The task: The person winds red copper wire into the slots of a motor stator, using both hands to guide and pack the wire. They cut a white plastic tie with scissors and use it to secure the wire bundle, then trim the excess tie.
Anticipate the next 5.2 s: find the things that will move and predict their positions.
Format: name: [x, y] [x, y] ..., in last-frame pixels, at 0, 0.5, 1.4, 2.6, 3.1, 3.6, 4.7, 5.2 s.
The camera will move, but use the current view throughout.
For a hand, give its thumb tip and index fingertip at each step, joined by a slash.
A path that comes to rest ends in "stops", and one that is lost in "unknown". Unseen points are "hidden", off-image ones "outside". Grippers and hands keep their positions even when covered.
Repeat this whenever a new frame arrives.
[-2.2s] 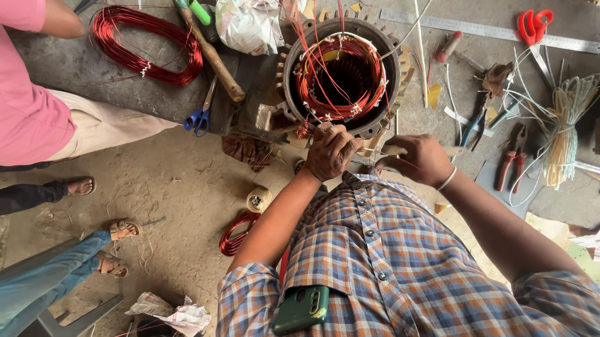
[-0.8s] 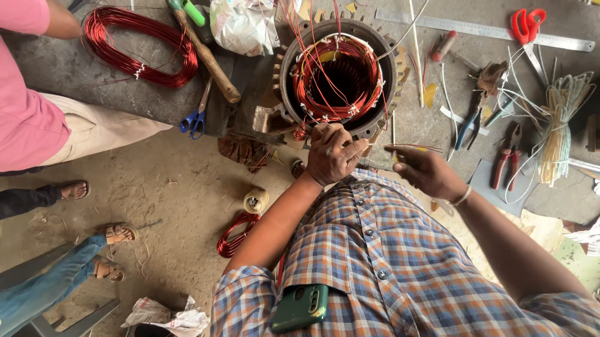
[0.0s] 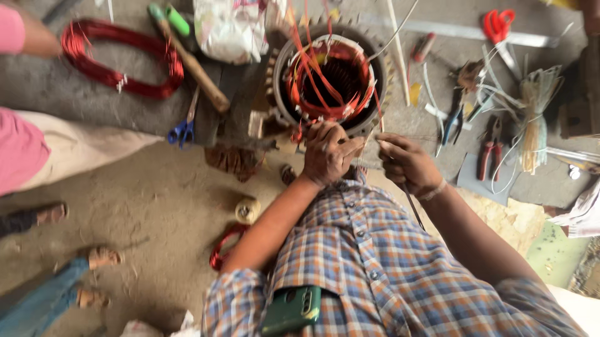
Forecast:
flat metal scraping blade: [409, 198] [415, 167] [428, 101] [409, 147] [417, 184] [425, 184] [406, 203] [409, 203]
copper lead wire with white sleeve: [370, 137] [374, 153] [367, 157] [374, 138] [369, 142] [371, 144] [371, 153] [368, 154]
left hand: [359, 146]/[362, 142] [363, 149]/[354, 147] [364, 149]/[355, 150] [370, 143]/[365, 139] [363, 141]/[359, 140] [362, 144]/[360, 142] [358, 157]/[360, 151] [356, 159]/[361, 150]
right hand: [391, 147]/[382, 141] [392, 158]/[387, 150] [384, 155]/[406, 161] [402, 155]/[395, 138] [376, 164]/[366, 142] [386, 161]/[378, 145] [381, 157]/[370, 151] [387, 153]/[377, 151]

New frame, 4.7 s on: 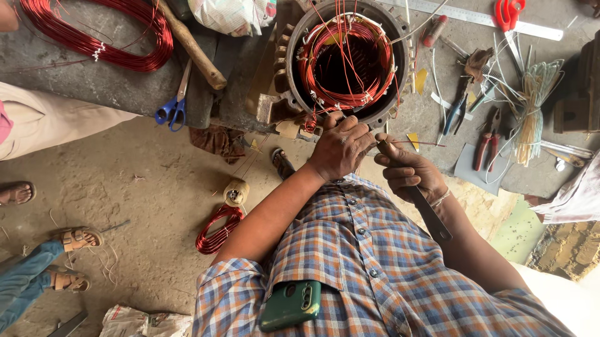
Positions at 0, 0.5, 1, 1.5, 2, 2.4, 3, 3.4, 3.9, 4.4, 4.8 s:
flat metal scraping blade: [416, 195] [417, 195] [454, 128] [493, 75] [498, 71] [467, 95] [472, 88] [452, 105] [469, 118] [449, 158] [435, 186]
copper lead wire with white sleeve: [382, 142] [381, 142] [378, 135] [387, 149] [382, 152] [379, 154] [372, 162] [385, 152] [393, 162] [370, 132] [406, 129]
left hand: [370, 146]/[371, 140] [367, 148]/[373, 139] [375, 146]/[372, 145] [377, 138]/[366, 142] [373, 134]/[368, 138] [371, 140]/[367, 142] [369, 144]/[369, 144] [366, 145]/[372, 141] [373, 146]/[372, 144] [343, 125]/[347, 131] [368, 126]/[363, 124]
right hand: [393, 147]/[381, 141] [397, 142]/[387, 140] [461, 129]/[444, 130] [389, 132]/[390, 125] [379, 120]/[404, 120] [375, 142]/[401, 142] [398, 154]/[427, 141] [375, 153]/[400, 150] [391, 163]/[418, 162] [389, 152]/[381, 130] [383, 149]/[367, 122]

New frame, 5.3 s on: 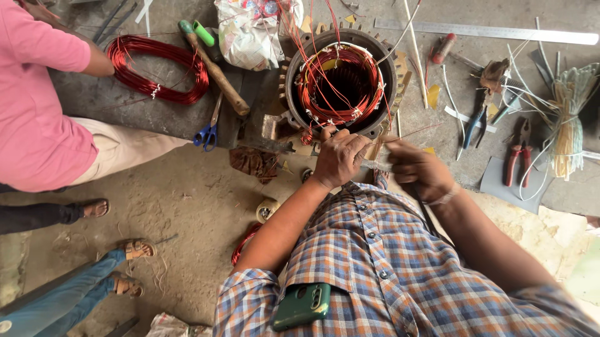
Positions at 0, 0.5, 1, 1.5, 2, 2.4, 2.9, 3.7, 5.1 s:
flat metal scraping blade: [423, 208] [449, 214] [504, 191] [522, 166] hidden hidden hidden hidden [471, 23]
copper lead wire with white sleeve: [380, 140] [356, 148] [322, 127] [370, 135] stops
copper lead wire with white sleeve: [407, 28] [407, 28] [407, 28] [407, 28] [442, 96] [442, 98] [439, 97] [428, 100] [428, 95]
left hand: [370, 144]/[367, 144] [349, 138]/[362, 139] [345, 144]/[343, 135] [422, 119]/[414, 103] [409, 93]/[414, 87] [413, 97]/[421, 88] [409, 94]/[417, 88] [405, 97]/[414, 95] [407, 96]/[417, 98]
right hand: [396, 145]/[387, 139] [424, 174]/[413, 159] [465, 155]/[452, 143] [468, 131]/[452, 122] [471, 125]/[467, 107] [444, 118]/[438, 92] [437, 119]/[431, 92] [440, 118]/[431, 111] [432, 103]/[445, 96]

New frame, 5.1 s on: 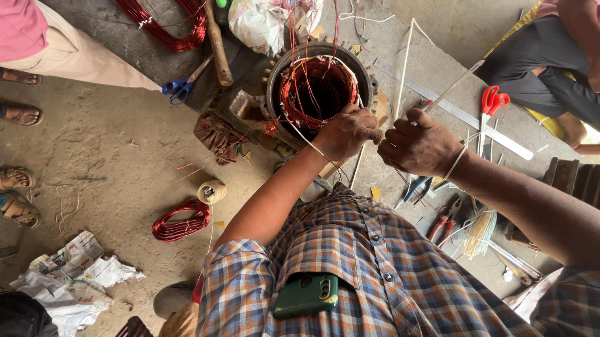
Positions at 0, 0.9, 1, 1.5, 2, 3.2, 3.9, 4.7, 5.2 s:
flat metal scraping blade: [439, 98] [453, 121] [457, 115] [439, 103] [461, 117] [456, 122] [450, 122] [477, 172] [465, 166]
copper lead wire with white sleeve: [382, 140] [381, 149] [382, 150] [379, 139] [383, 148] [382, 150] [380, 146] [381, 156] [379, 166]
right hand: [386, 151]/[398, 149] [396, 160]/[403, 164] [395, 163]/[402, 161] [381, 152]/[390, 149] [395, 165]/[401, 165] [386, 161]/[396, 156] [379, 157]/[390, 159] [409, 174]/[413, 170] [389, 167]/[388, 161]

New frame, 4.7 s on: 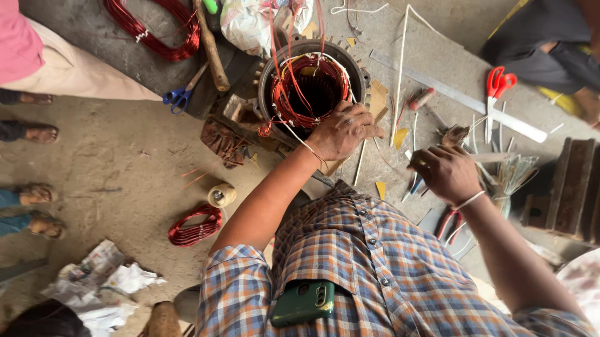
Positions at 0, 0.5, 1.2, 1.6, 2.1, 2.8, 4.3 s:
flat metal scraping blade: [480, 158] [466, 152] [446, 143] [445, 142] [450, 131] hidden [411, 187]
copper lead wire with white sleeve: [378, 148] [376, 159] [376, 145] [373, 151] [374, 149] [383, 154] [388, 133]
right hand: [410, 165]/[414, 160] [389, 158]/[387, 153] [374, 152]/[386, 153] [375, 160]/[390, 163] [375, 161]/[388, 161] [399, 169]/[394, 153] [402, 136]/[394, 129]

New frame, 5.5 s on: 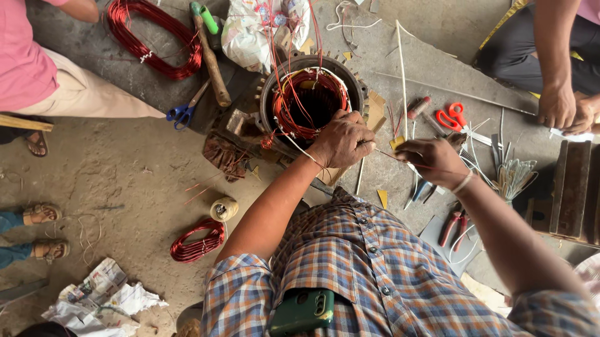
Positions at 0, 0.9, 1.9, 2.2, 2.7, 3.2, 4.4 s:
flat metal scraping blade: [450, 142] [435, 125] [414, 115] [442, 130] [408, 194] [413, 197] [421, 207]
copper lead wire with white sleeve: [385, 154] [380, 159] [376, 153] [386, 162] [384, 146] [386, 141] [385, 146]
right hand: [397, 154]/[393, 150] [396, 162]/[405, 163] [386, 157]/[394, 158] [409, 180]/[414, 166] [381, 166]/[382, 151] [390, 153]/[389, 150] [410, 173]/[399, 153]

